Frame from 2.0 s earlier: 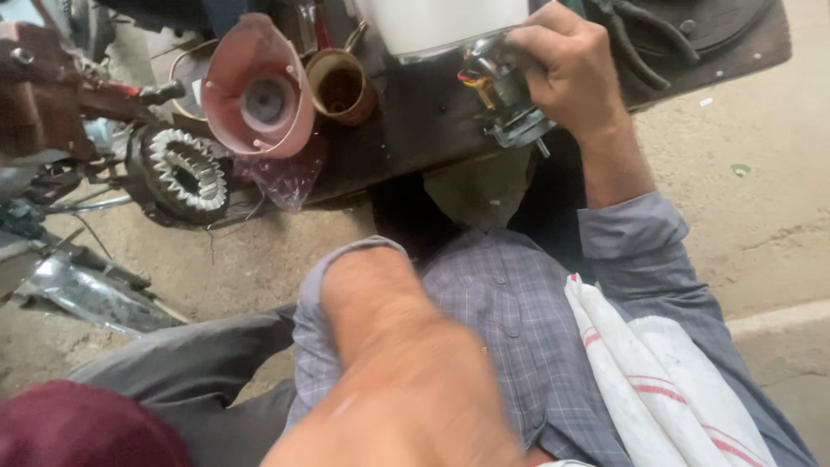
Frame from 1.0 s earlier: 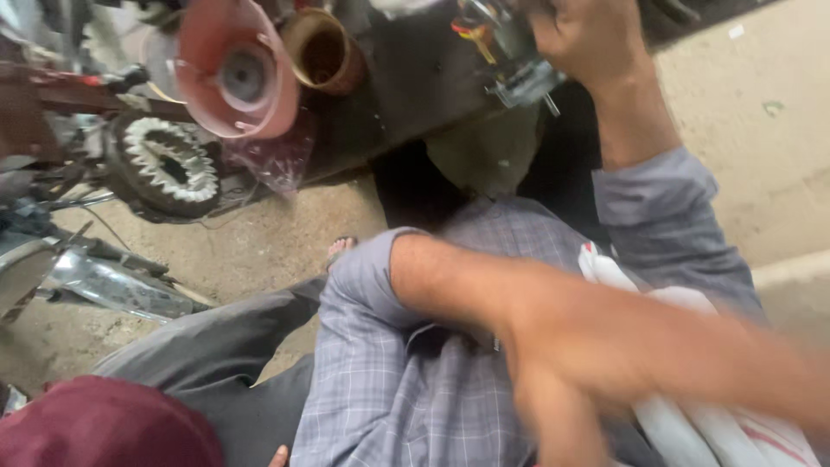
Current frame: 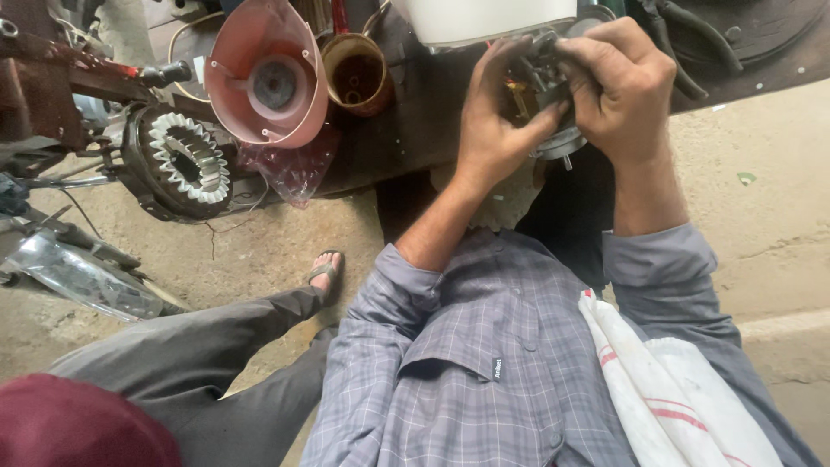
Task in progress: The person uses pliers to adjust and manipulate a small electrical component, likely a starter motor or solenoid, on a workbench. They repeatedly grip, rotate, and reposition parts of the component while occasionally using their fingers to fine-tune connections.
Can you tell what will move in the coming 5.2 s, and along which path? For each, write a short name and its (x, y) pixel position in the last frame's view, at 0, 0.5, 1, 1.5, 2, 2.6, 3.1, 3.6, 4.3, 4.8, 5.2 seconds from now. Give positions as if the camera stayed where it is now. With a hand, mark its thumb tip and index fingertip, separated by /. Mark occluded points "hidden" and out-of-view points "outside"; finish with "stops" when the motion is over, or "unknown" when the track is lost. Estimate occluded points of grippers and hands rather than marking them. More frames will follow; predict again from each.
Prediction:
small electric motor with wires: (545, 99) (542, 98) (543, 100) (543, 99) (544, 100) (548, 108) (551, 115) (548, 113) (551, 111) (552, 108) (546, 106)
left hand: (557, 111)/(520, 39) (557, 116)/(547, 64) (560, 120)/(551, 68) (560, 123)/(549, 71) (561, 120)/(548, 65) (552, 77)/(565, 44) (561, 90)/(564, 66) (555, 83)/(560, 56) (555, 86)/(561, 48) stops
right hand: (571, 58)/(566, 45) (559, 63)/(561, 48) (552, 67)/(563, 47) (555, 74)/(563, 51) (561, 70)/(566, 56) (562, 74)/(573, 58) (570, 75)/(582, 66) (569, 73)/(571, 62) (571, 71)/(570, 59) stops

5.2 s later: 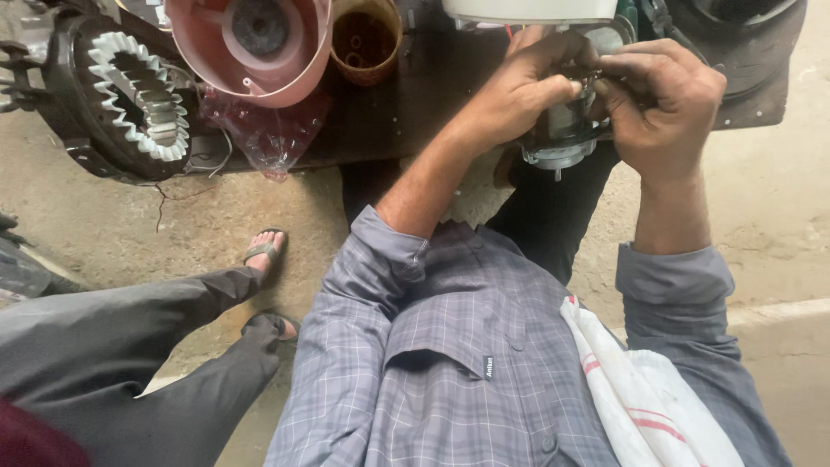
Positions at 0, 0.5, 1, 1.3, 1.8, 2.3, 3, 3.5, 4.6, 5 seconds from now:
left hand: (570, 90)/(588, 59) (575, 90)/(588, 60) (575, 91)/(589, 52) (577, 85)/(590, 52) (571, 93)/(588, 54) (571, 93)/(587, 46) (567, 96)/(581, 43) (568, 96)/(586, 41) (565, 99)/(569, 7) (560, 104)/(560, 17)

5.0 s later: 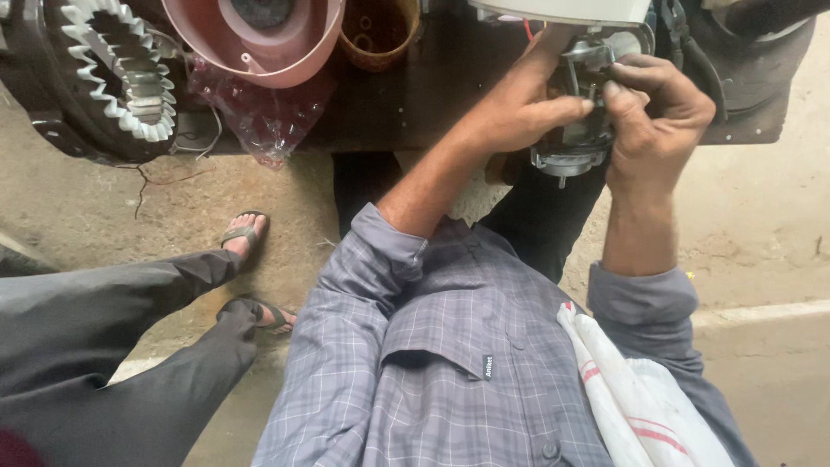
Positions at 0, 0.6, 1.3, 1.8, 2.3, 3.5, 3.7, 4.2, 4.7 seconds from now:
left hand: (577, 110)/(587, 19) (577, 126)/(596, 98) (584, 101)/(586, 79) (590, 101)/(598, 79) (585, 102)/(590, 78) (581, 102)/(583, 79) (583, 103)/(585, 80) (589, 103)/(591, 84) (578, 104)/(581, 88)
right hand: (613, 87)/(617, 70) (627, 116)/(619, 83) (623, 104)/(617, 85) (619, 95)/(615, 82) (612, 89)/(617, 87) (605, 90)/(611, 80) (608, 91)/(611, 79) (610, 95)/(611, 78) (606, 102)/(607, 83)

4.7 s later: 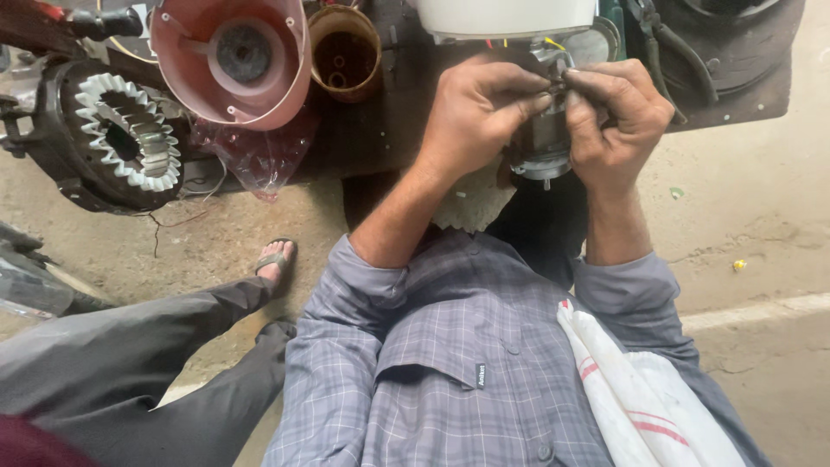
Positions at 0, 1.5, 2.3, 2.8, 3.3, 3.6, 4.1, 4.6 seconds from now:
small electric motor with wires: (545, 114) (548, 120) (552, 120) (549, 123) (576, 110) (566, 114) (547, 122) (521, 130)
left hand: (545, 101)/(546, 85) (556, 99)/(556, 83) (555, 100)/(556, 88) (556, 99)/(556, 87) (563, 122)/(569, 61) (551, 134)/(550, 73) (538, 150)/(473, 72) (500, 143)/(470, 57)
right hand: (576, 93)/(573, 75) (573, 96)/(570, 84) (574, 101)/(580, 88) (563, 109)/(567, 97) (602, 135)/(634, 84) (535, 166)/(593, 116) (514, 178)/(588, 135) (499, 196)/(597, 121)

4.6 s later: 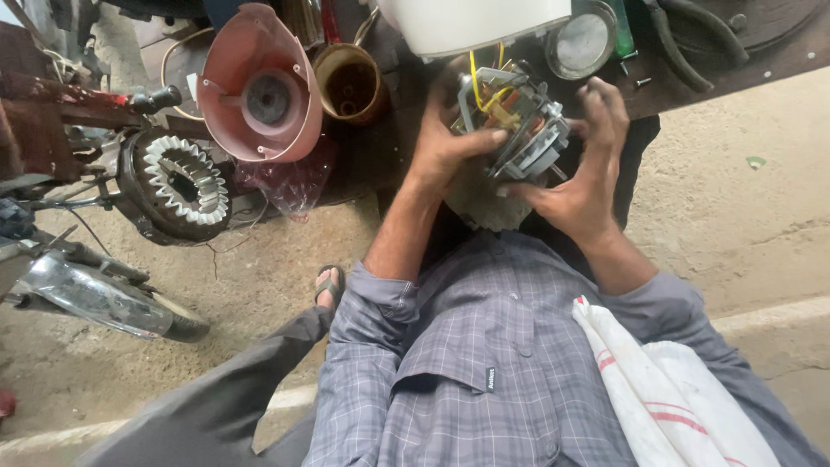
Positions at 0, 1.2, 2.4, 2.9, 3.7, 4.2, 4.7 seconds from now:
small electric motor with wires: (514, 123) (529, 111) (525, 103) stops
round metal lid: (581, 42) (581, 42) (581, 42) (581, 42) (587, 26) (600, 16) outside
left hand: (498, 139)/(463, 61) (491, 124)/(473, 100) (492, 95)/(490, 78) (461, 114)/(455, 90) (457, 138)/(452, 101) (421, 141)/(400, 119) (421, 96)/(397, 73)
right hand: (501, 189)/(581, 102) (501, 167)/(584, 100) (535, 73)/(542, 53) (720, 71)/(724, 53) (610, 40)/(586, 24) (670, 34)/(662, 34) (658, 30)/(656, 3)

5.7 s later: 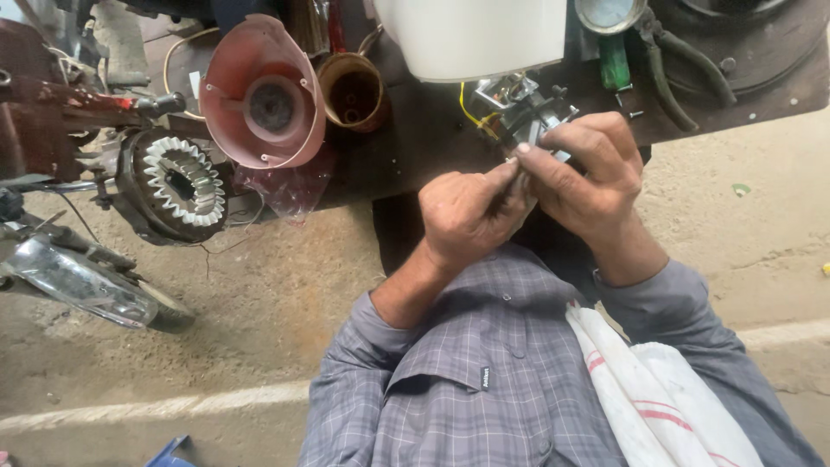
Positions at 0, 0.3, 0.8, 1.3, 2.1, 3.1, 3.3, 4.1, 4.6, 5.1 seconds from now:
small electric motor with wires: (525, 117) (525, 117) (535, 133) (538, 135) (536, 141) (532, 136) (535, 136) (531, 135) (535, 135) (540, 135)
small carbon brush with spring: (516, 158) (547, 120) (567, 98) (558, 105) (582, 105) (582, 101) (584, 96) (556, 102) stops
left hand: (530, 178)/(516, 165) (503, 165)/(489, 136) (506, 134)/(488, 99) (536, 136)/(510, 93) (544, 130)/(521, 89) (533, 133)/(510, 91) (539, 136)/(510, 93) (539, 138)/(507, 90) (542, 139)/(511, 93) (541, 139)/(539, 110)
right hand: (518, 152)/(521, 148) (544, 131)/(553, 122) (565, 110)/(571, 97) (549, 102)/(555, 88) (569, 108)/(577, 100) (564, 102)/(574, 100) (565, 96)/(575, 99) (545, 106)/(553, 86) (569, 106)/(556, 95) (570, 104)/(559, 89)

